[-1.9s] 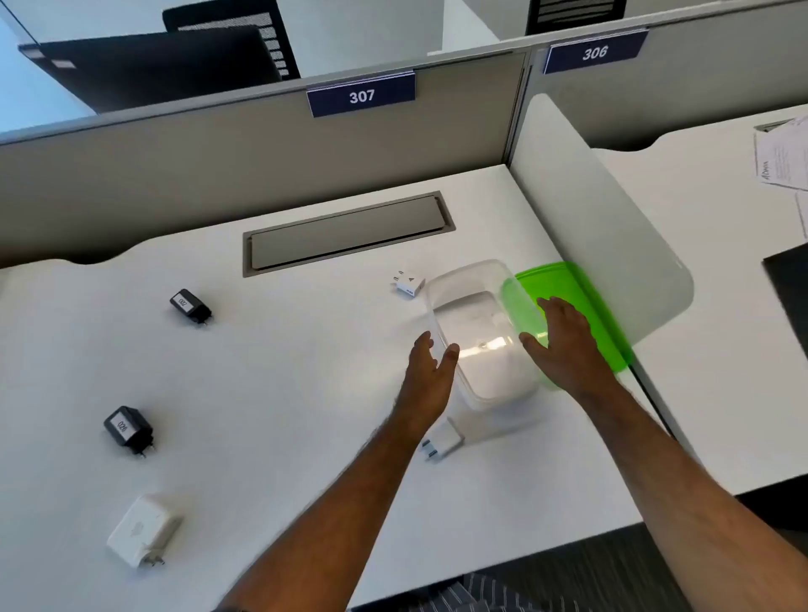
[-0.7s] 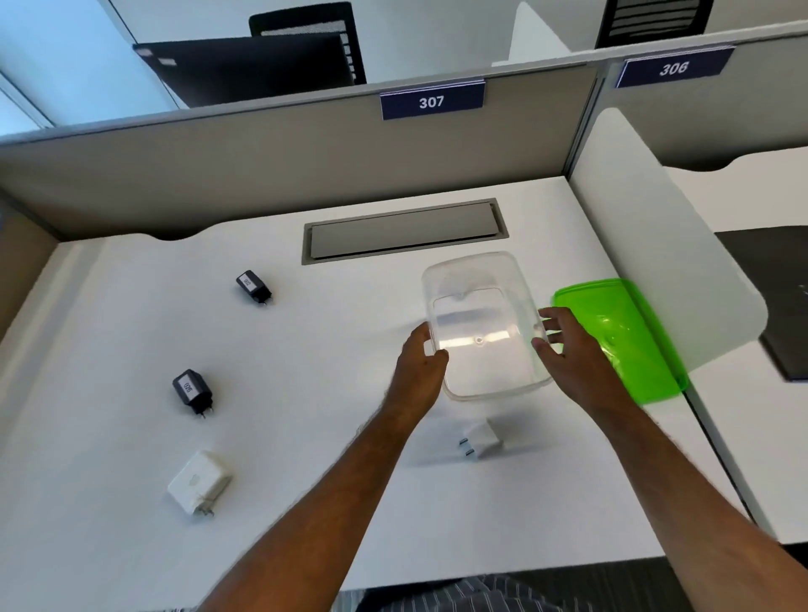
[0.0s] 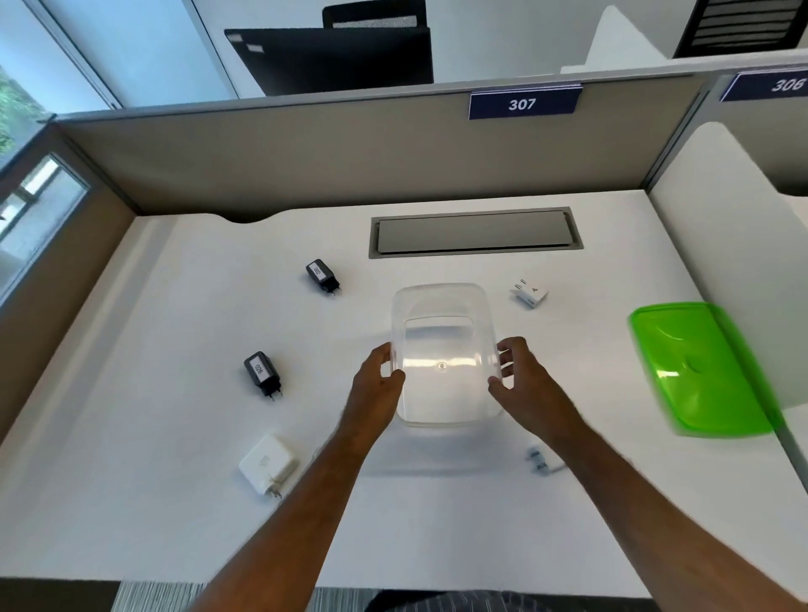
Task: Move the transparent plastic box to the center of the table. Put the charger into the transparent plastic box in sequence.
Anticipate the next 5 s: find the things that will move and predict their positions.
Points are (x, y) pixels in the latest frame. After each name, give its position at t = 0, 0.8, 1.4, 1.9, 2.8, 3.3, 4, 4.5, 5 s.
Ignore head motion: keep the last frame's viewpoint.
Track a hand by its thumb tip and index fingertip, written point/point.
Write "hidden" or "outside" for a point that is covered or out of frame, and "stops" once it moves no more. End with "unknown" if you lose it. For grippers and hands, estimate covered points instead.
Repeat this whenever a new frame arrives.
transparent plastic box: (443, 355) (400, 379) (395, 372) stops
large white square charger: (268, 464) (268, 464) (268, 464) (263, 467) (273, 430) (385, 382) (388, 417) stops
left hand: (398, 370)/(394, 346) (358, 395)/(356, 365) (248, 410)/(236, 387) (220, 447)/(200, 424) (222, 450)/(202, 426) (268, 429)/(252, 404) (270, 426)/(251, 400) (248, 414)/(233, 398) (243, 409)/(234, 398)
right hand: (488, 382)/(495, 356) (438, 403)/(454, 383) (338, 410)/(339, 384) (285, 466)/(251, 430) (275, 449)/(259, 396) (375, 408)/(374, 357) (385, 443)/(384, 397) (350, 376)/(351, 357) (254, 375)/(258, 356)

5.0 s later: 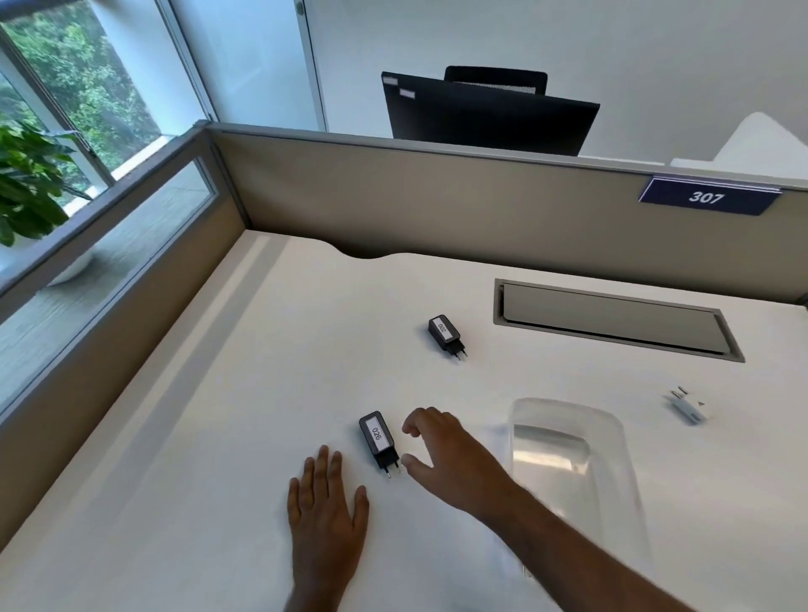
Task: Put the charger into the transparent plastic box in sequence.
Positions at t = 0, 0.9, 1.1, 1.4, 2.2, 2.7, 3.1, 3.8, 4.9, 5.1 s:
black charger labeled 026: (377, 439) (373, 427) (387, 428) (427, 420) (551, 462) (528, 478) (535, 482) stops
black charger labeled 002: (446, 334) (446, 334) (446, 334) (446, 334) (446, 334) (446, 334) (446, 334) (443, 330) (530, 368) (557, 410)
left hand: (357, 484)/(337, 461) (359, 493)/(338, 463) (355, 484)/(336, 460) (357, 492)/(334, 460) (383, 482)/(366, 447) (421, 448)/(405, 415) (425, 438)/(407, 405) stops
right hand: (400, 454)/(404, 430) (371, 434)/(376, 408) (384, 434)/(389, 407) (433, 429)/(432, 395) (569, 485)/(551, 450) (548, 492)/(525, 464) (539, 450)/(536, 442) (442, 345)/(457, 326) (539, 383)/(541, 352) (568, 431)/(571, 394)

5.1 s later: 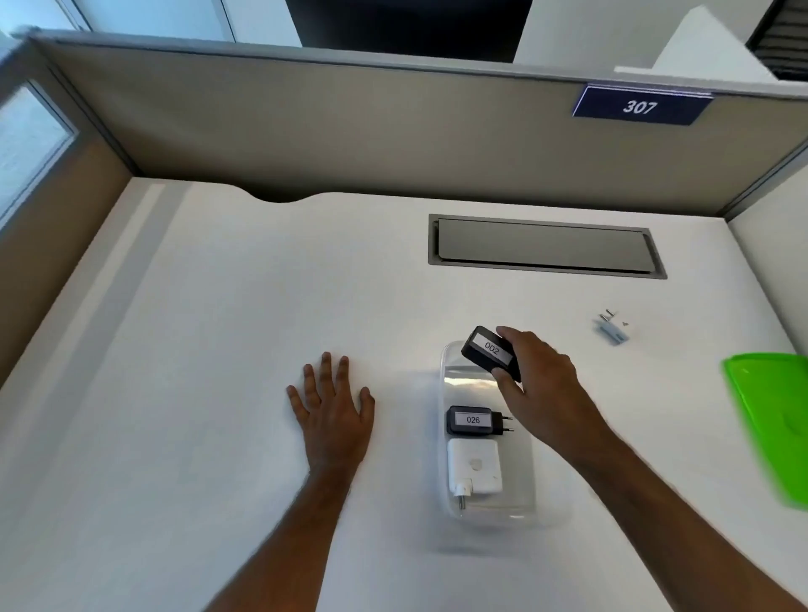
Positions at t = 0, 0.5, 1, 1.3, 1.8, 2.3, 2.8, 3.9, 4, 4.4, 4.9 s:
black charger labeled 002: (491, 351) (469, 382) (466, 390) stops
small white charger: hidden (669, 521) (669, 521) (669, 521) (662, 527) (657, 533) (649, 505) (516, 477) (515, 478) (511, 481) (520, 496)
left hand: (361, 393)/(339, 363) (361, 395)/(340, 363) (360, 396)/(339, 365) (363, 399)/(340, 366) (370, 436)/(345, 401) (386, 472)/(360, 436) (395, 479)/(365, 439) stops
right hand: (499, 372)/(501, 335) (494, 401)/(475, 373) (498, 397)/(474, 370) (539, 409)/(529, 382) (648, 507)/(649, 471) (688, 568)/(642, 514) (659, 524)/(645, 492) (556, 488)/(541, 482) (554, 487)/(538, 483) (526, 473)/(513, 442) (543, 484)/(541, 478)

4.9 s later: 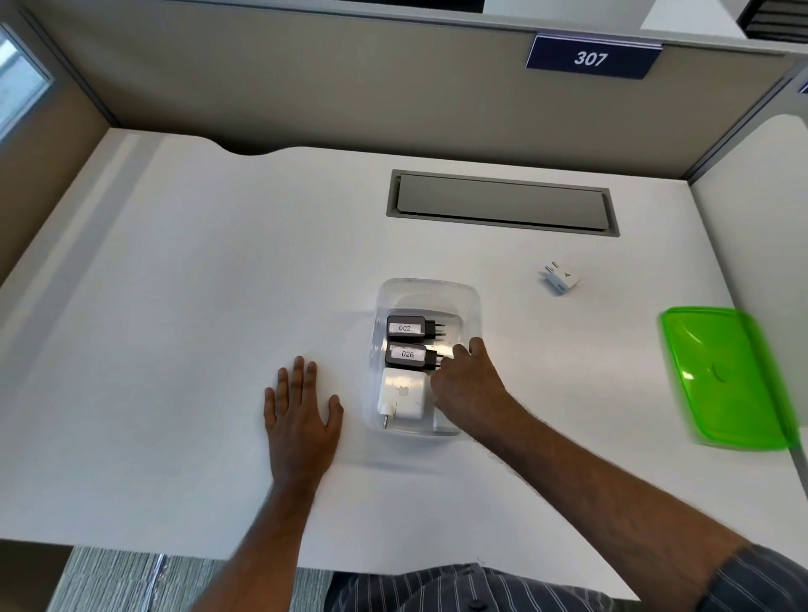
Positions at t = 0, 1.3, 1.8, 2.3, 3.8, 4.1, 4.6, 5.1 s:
small white plug adapter: (559, 278) (558, 272) (556, 289) (514, 294) (446, 343) stops
left hand: (329, 401)/(307, 366) (329, 401)/(308, 365) (329, 401)/(308, 365) (329, 401)/(308, 365) (329, 401)/(306, 366) (329, 401)/(306, 366) (328, 401)/(306, 367) (323, 377)/(316, 352)
right hand: (464, 408)/(459, 401) (547, 294)/(562, 267) (562, 293)/(563, 281) (504, 303)/(513, 270) (454, 350)/(451, 330) (444, 326)/(445, 313) (501, 355)/(508, 348) (510, 419)/(527, 390)

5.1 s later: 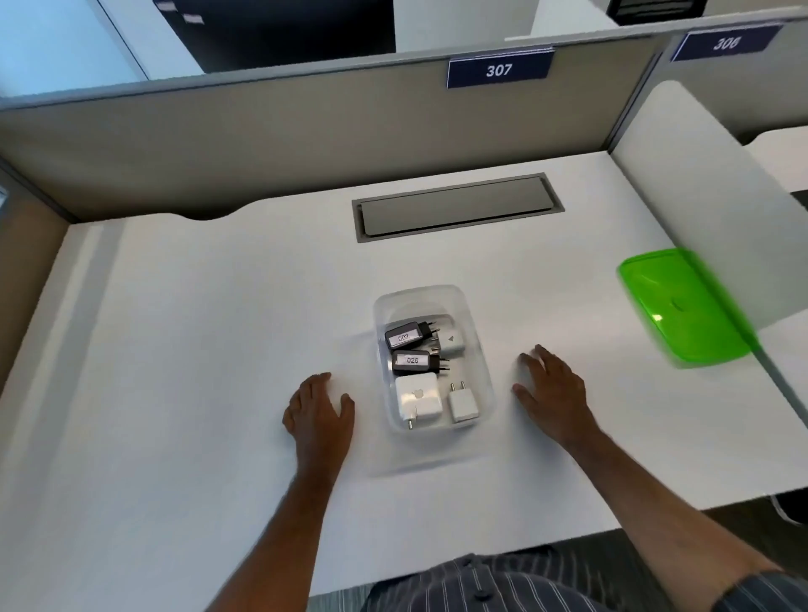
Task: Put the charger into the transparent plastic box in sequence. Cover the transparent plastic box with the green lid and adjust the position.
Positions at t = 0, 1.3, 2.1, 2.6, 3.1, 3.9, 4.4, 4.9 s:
green plastic lid: (683, 307) (683, 307) (684, 305) (692, 290) (688, 291) (539, 323) (452, 358) (433, 360)
left hand: (342, 402)/(329, 381) (618, 307)/(580, 286) (686, 307)/(653, 299) (676, 300)/(670, 288) (634, 295)/(645, 280) (483, 322)/(493, 295) (395, 338)/(390, 324) (380, 343)/(368, 328)
right hand: (519, 393)/(526, 364) (690, 338)/(701, 320) (712, 350)/(718, 333) (739, 318)/(763, 297) (754, 276)/(722, 282) (594, 317)/(590, 288) (502, 345)/(498, 314) (476, 346)/(474, 314)

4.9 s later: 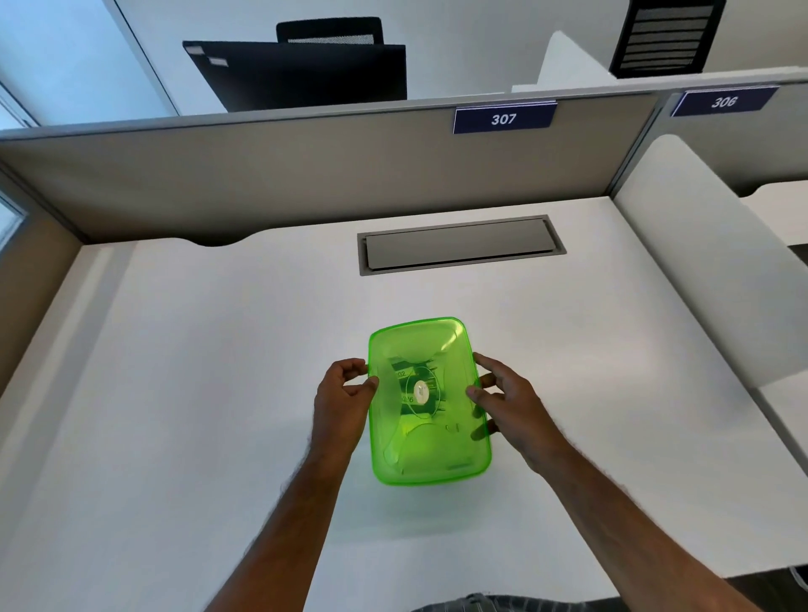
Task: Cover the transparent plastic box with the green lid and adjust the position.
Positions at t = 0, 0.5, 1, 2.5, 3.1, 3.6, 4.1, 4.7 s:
left hand: (374, 381)/(363, 365) (374, 375)/(369, 361) (375, 376)/(369, 361) (377, 384)/(371, 363) (394, 457)/(379, 470) (394, 463)/(378, 477) (394, 462)/(381, 477) (395, 461)/(381, 487)
right hand: (470, 390)/(469, 357) (469, 386)/(468, 356) (470, 387)/(469, 364) (415, 368)/(438, 323) (415, 370)/(439, 326) (417, 369)/(438, 327) (448, 399)/(473, 365) (472, 446)/(493, 480)

